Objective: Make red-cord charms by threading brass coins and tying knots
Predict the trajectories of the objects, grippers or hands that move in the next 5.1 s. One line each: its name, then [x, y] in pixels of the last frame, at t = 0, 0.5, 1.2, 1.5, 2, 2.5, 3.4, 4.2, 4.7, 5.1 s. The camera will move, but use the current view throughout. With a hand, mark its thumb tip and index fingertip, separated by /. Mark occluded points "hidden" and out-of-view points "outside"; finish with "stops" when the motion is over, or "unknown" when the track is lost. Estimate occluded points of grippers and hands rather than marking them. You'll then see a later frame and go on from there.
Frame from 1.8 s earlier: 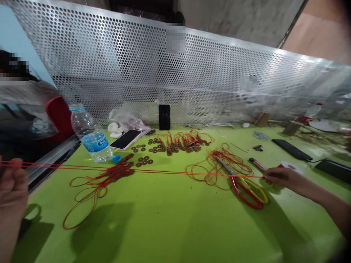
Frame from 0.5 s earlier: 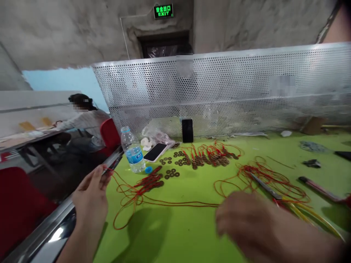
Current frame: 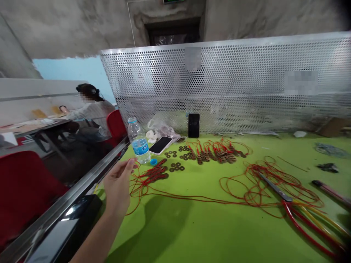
long red cord: [175, 197] [189, 196] [199, 194] [199, 195] [201, 194] [202, 196] [189, 194] [185, 194] stops
brass coin: hidden hidden hidden hidden hidden hidden [184, 152] [184, 163] [183, 159] [183, 155]
left hand: [136, 159]/[133, 158] [183, 169]/[182, 171] [190, 176]/[191, 178] [192, 180]/[194, 182] [199, 183]/[199, 185] [212, 210]/[213, 209] [187, 173]/[188, 176] [181, 172]/[183, 172] [180, 170]/[181, 171] [182, 169]/[181, 171]

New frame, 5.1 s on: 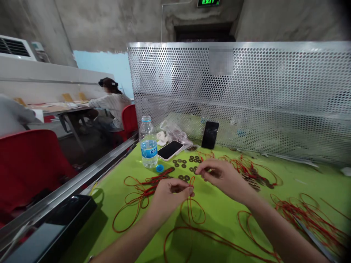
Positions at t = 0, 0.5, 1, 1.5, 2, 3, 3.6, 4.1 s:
brass coin: [199, 172] [191, 183] [194, 183] [194, 183] [192, 184] [196, 175] [194, 178] [191, 179]
left hand: [194, 190]/[193, 192] [188, 191]/[192, 190] [186, 189]/[190, 190] [185, 190]/[190, 191] [192, 191]/[194, 191] [189, 186]/[190, 190] stops
right hand: [202, 173]/[195, 171] [189, 179]/[199, 193] [192, 180]/[199, 192] [191, 179]/[198, 195] [191, 181]/[197, 192] [198, 172]/[192, 173] [195, 176]/[191, 176] [192, 178]/[189, 179]

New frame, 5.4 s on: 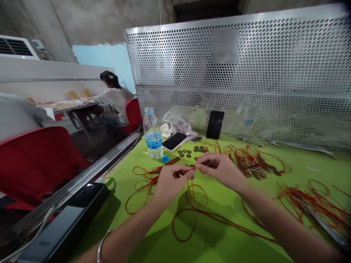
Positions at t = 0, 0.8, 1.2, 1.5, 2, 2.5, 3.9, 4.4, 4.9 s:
brass coin: [196, 166] [195, 166] [196, 166] [193, 168] [194, 168] [192, 170] [194, 174] [196, 176] [197, 178]
left hand: [196, 172]/[196, 173] [195, 168]/[192, 171] [195, 171]/[193, 173] [196, 173]/[194, 173] [194, 172]/[193, 174] [192, 174]/[187, 179] [197, 169]/[195, 176] [198, 176]/[195, 181] [195, 176]/[197, 183]
right hand: [196, 166]/[195, 168] [195, 166]/[191, 166] [197, 165]/[193, 162] [196, 167]/[192, 165] [197, 167]/[193, 163] [195, 169]/[191, 167] [197, 169]/[192, 170] [208, 158]/[202, 158] [223, 153]/[215, 161]

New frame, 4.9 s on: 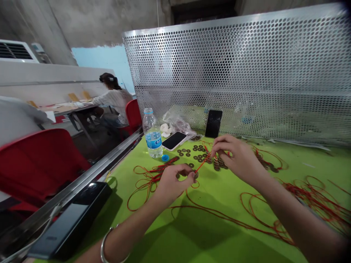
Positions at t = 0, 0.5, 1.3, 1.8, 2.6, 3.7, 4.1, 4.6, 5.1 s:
long red cord: [200, 207] [201, 208] [202, 208] [203, 209] [202, 208] [214, 205] [235, 179] [241, 139] [250, 142]
brass coin: [195, 175] [196, 176] [196, 176] [196, 175] [195, 172] [193, 170] stops
left hand: [194, 174]/[196, 180] [196, 176]/[196, 182] [195, 175]/[196, 182] [196, 175]/[196, 181] [193, 170]/[195, 174] [192, 169]/[194, 172] [192, 167]/[189, 172] [190, 166]/[188, 169] [192, 170]/[190, 174]
right hand: [220, 151]/[212, 159] [211, 162]/[203, 166] [220, 152]/[210, 156] [230, 144]/[220, 147] [194, 178]/[190, 174] [205, 165]/[207, 168] [223, 143]/[224, 147] [287, 116]/[290, 120] [301, 114]/[303, 118]

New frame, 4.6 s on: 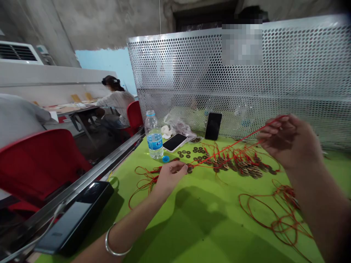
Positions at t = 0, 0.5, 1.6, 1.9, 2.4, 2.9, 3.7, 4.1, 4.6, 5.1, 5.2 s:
long red cord: [239, 142] [247, 144] [224, 188] [214, 192] [211, 195] [210, 195] [199, 195] [199, 195] [203, 193] [208, 193] [210, 196]
brass coin: [189, 169] [191, 170] [193, 181] [198, 181] [198, 184] [197, 184] [198, 178] [198, 178] [197, 176] [196, 178] [195, 178]
left hand: [190, 167]/[188, 169] [191, 170]/[190, 174] [193, 182]/[193, 187] [197, 183]/[197, 187] [197, 183]/[197, 186] [196, 184]/[197, 186] [196, 179]/[196, 181] [199, 179]/[199, 179] [197, 179]/[203, 172] [199, 184]/[206, 179] [200, 186]/[205, 180]
right hand: [282, 120]/[285, 124] [295, 118]/[296, 122] unknown

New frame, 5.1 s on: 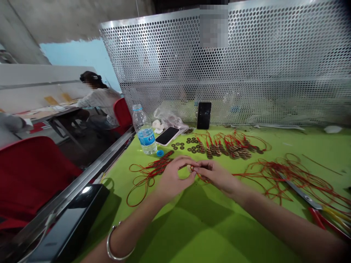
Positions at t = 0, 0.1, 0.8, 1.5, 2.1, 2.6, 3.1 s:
long red cord: [203, 180] [205, 182] [207, 182] [194, 185] [195, 192] stops
right hand: [191, 170]/[190, 172] [191, 170]/[191, 172] [193, 170]/[192, 172] [192, 171]/[194, 168] [195, 174]/[191, 172] [198, 172]/[195, 171] [198, 172]/[195, 171]

